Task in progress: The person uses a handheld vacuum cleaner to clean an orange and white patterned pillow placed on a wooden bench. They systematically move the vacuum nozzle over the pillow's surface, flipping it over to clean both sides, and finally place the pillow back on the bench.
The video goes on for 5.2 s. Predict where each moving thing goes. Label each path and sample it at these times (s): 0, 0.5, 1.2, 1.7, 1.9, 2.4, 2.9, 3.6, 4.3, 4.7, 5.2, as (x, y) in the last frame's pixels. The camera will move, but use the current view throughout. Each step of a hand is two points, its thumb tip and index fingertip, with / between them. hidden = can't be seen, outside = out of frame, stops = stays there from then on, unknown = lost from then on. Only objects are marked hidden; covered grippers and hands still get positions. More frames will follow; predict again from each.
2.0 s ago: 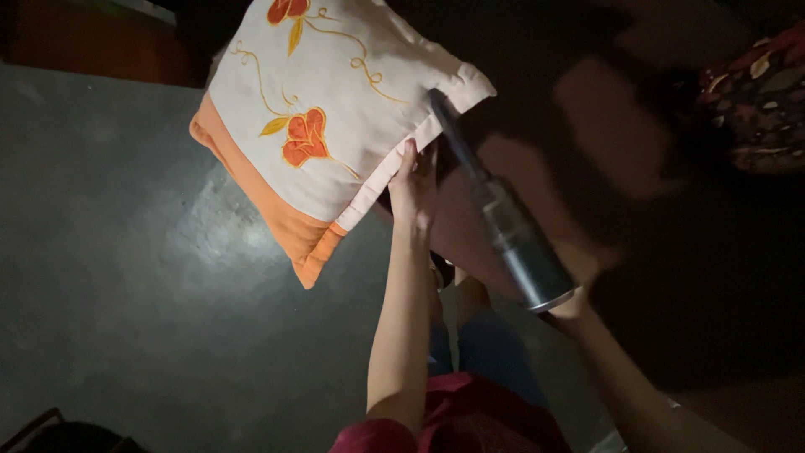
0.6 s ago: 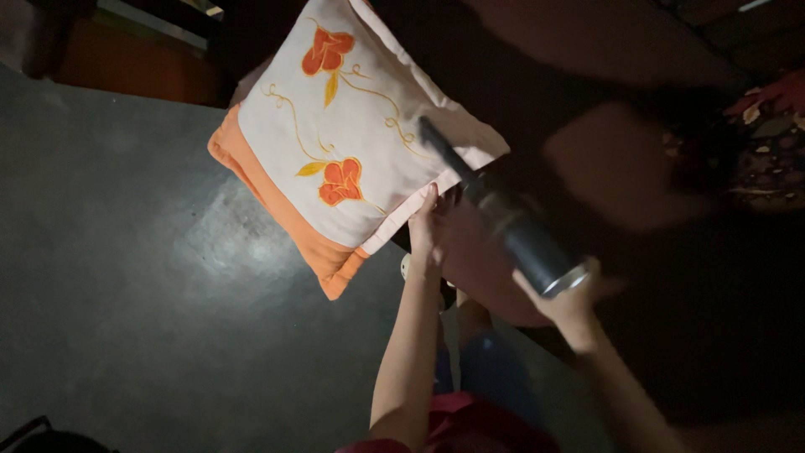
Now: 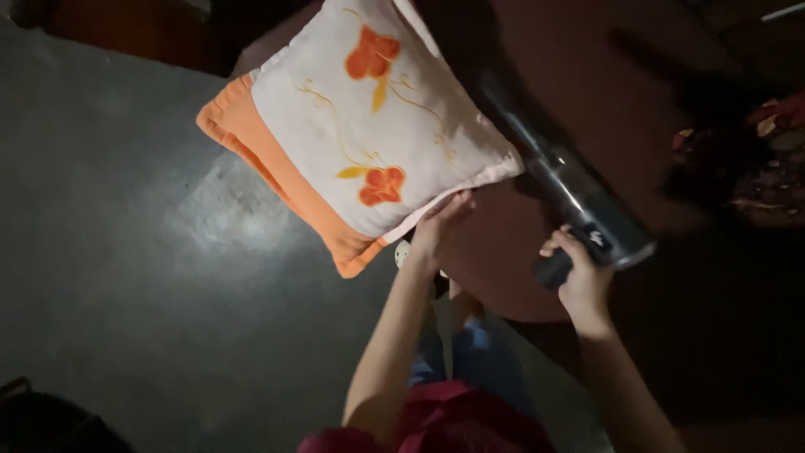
orange and white floral pillow: (358, 128) (361, 138) (401, 202) (399, 225) (395, 218) (375, 205) (375, 200) (369, 201) (378, 192) (380, 180) (387, 173)
black handheld vacuum cleaner: (576, 199) (531, 204) (517, 144) (396, 236) (335, 251) (331, 255) (331, 260) (348, 234) (351, 188) (341, 227) (333, 232)
left hand: (459, 193)/(466, 188) (362, 113)/(312, 78) (350, 249)/(316, 246) (288, 234)/(299, 247) (287, 241)/(302, 244) (293, 237)/(315, 222) (299, 233)/(316, 223) (291, 235)/(312, 224) (295, 233)/(315, 219) (303, 232)/(318, 223) (304, 230)/(322, 225)
right hand: (564, 237)/(569, 228) (526, 239)/(508, 233) (524, 185)/(524, 170) (417, 274)/(420, 242) (356, 285)/(364, 255) (360, 283)/(371, 254) (362, 290)/(368, 259) (383, 264)/(396, 239) (378, 221)/(399, 188) (372, 254)/(382, 224) (357, 254)/(372, 220)

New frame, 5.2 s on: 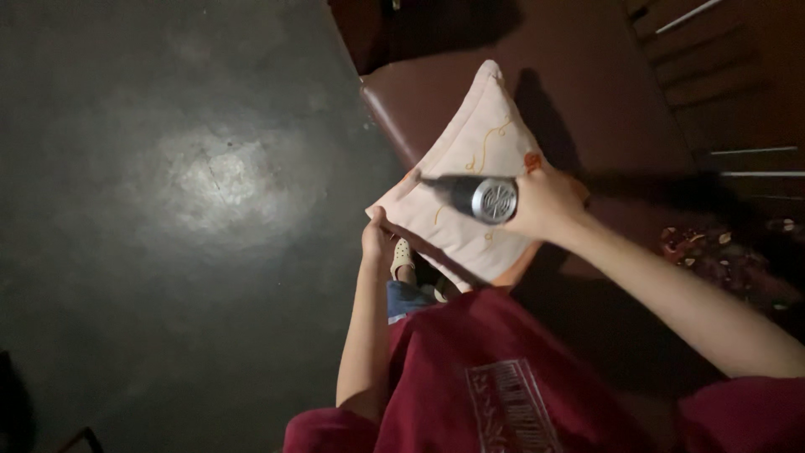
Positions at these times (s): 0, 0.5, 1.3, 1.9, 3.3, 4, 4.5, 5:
orange and white floral pillow: (470, 186) (477, 195) (473, 194) (474, 194) (486, 175) (488, 163) (485, 169) (493, 159)
black handheld vacuum cleaner: (475, 196) (514, 130) (495, 111) (499, 81) (491, 111) (478, 136) (473, 139) (456, 157)
left hand: (377, 208)/(389, 210) (377, 209)/(387, 215) (490, 225)/(451, 172) (476, 222)/(445, 170) (382, 170)/(379, 179) (387, 156)/(391, 172) (390, 161)/(393, 177) (389, 156)/(397, 163)
right hand: (493, 220)/(515, 197) (525, 152)/(542, 137) (509, 140)/(529, 128) (498, 100)/(528, 92) (501, 139)/(527, 138) (490, 161)/(505, 150) (485, 165)/(495, 150) (478, 185)/(489, 173)

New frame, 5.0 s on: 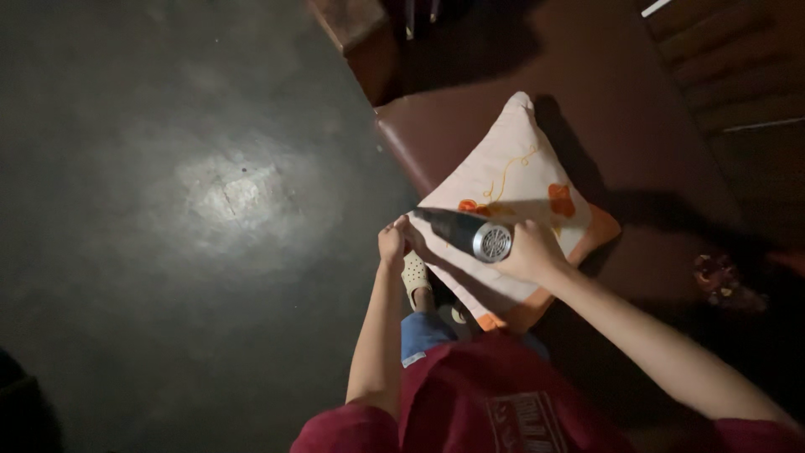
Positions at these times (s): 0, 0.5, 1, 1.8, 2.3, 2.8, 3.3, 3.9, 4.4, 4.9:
orange and white floral pillow: (506, 216) (507, 223) (510, 227) (521, 225) (520, 231) (541, 224) (580, 207) (584, 211) (574, 166) (602, 41)
black handheld vacuum cleaner: (467, 233) (498, 200) (517, 180) (514, 217) (477, 249) (532, 260) (635, 291) (647, 304) (640, 280) (640, 280)
left hand: (401, 219)/(409, 223) (417, 232)/(396, 237) (411, 239)/(399, 243) (398, 237)/(399, 232) (394, 228)/(399, 227) (402, 231)/(404, 223) (481, 268)/(471, 262) (478, 269)/(466, 265) (450, 210)/(416, 221) (464, 116)/(454, 120)
right hand: (490, 262)/(501, 248) (519, 225)/(534, 215) (528, 212)/(547, 206) (521, 247)/(549, 212) (487, 278)/(501, 261) (532, 288)/(551, 274) (607, 310)/(633, 302) (619, 330)/(621, 328) (627, 165)/(638, 157) (571, 138)/(555, 158)

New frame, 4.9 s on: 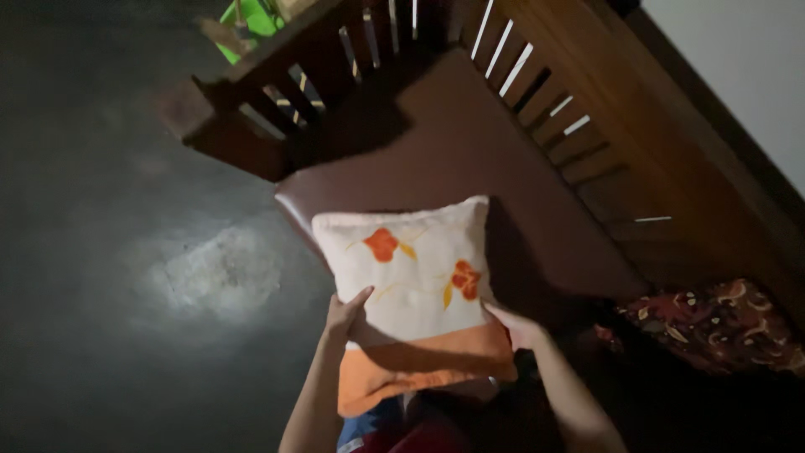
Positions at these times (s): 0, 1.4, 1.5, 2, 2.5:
orange and white floral pillow: (415, 299) (387, 138) (381, 127) (414, 42) (414, 42)
left hand: (368, 289)/(363, 289) (395, 165)/(359, 123) (394, 166)/(363, 131) (421, 187)/(423, 175) (441, 195)/(444, 180)
right hand: (482, 303)/(475, 318) (464, 202)/(504, 177) (462, 198)/(502, 171) (483, 219)/(526, 176) (511, 222)/(562, 186)

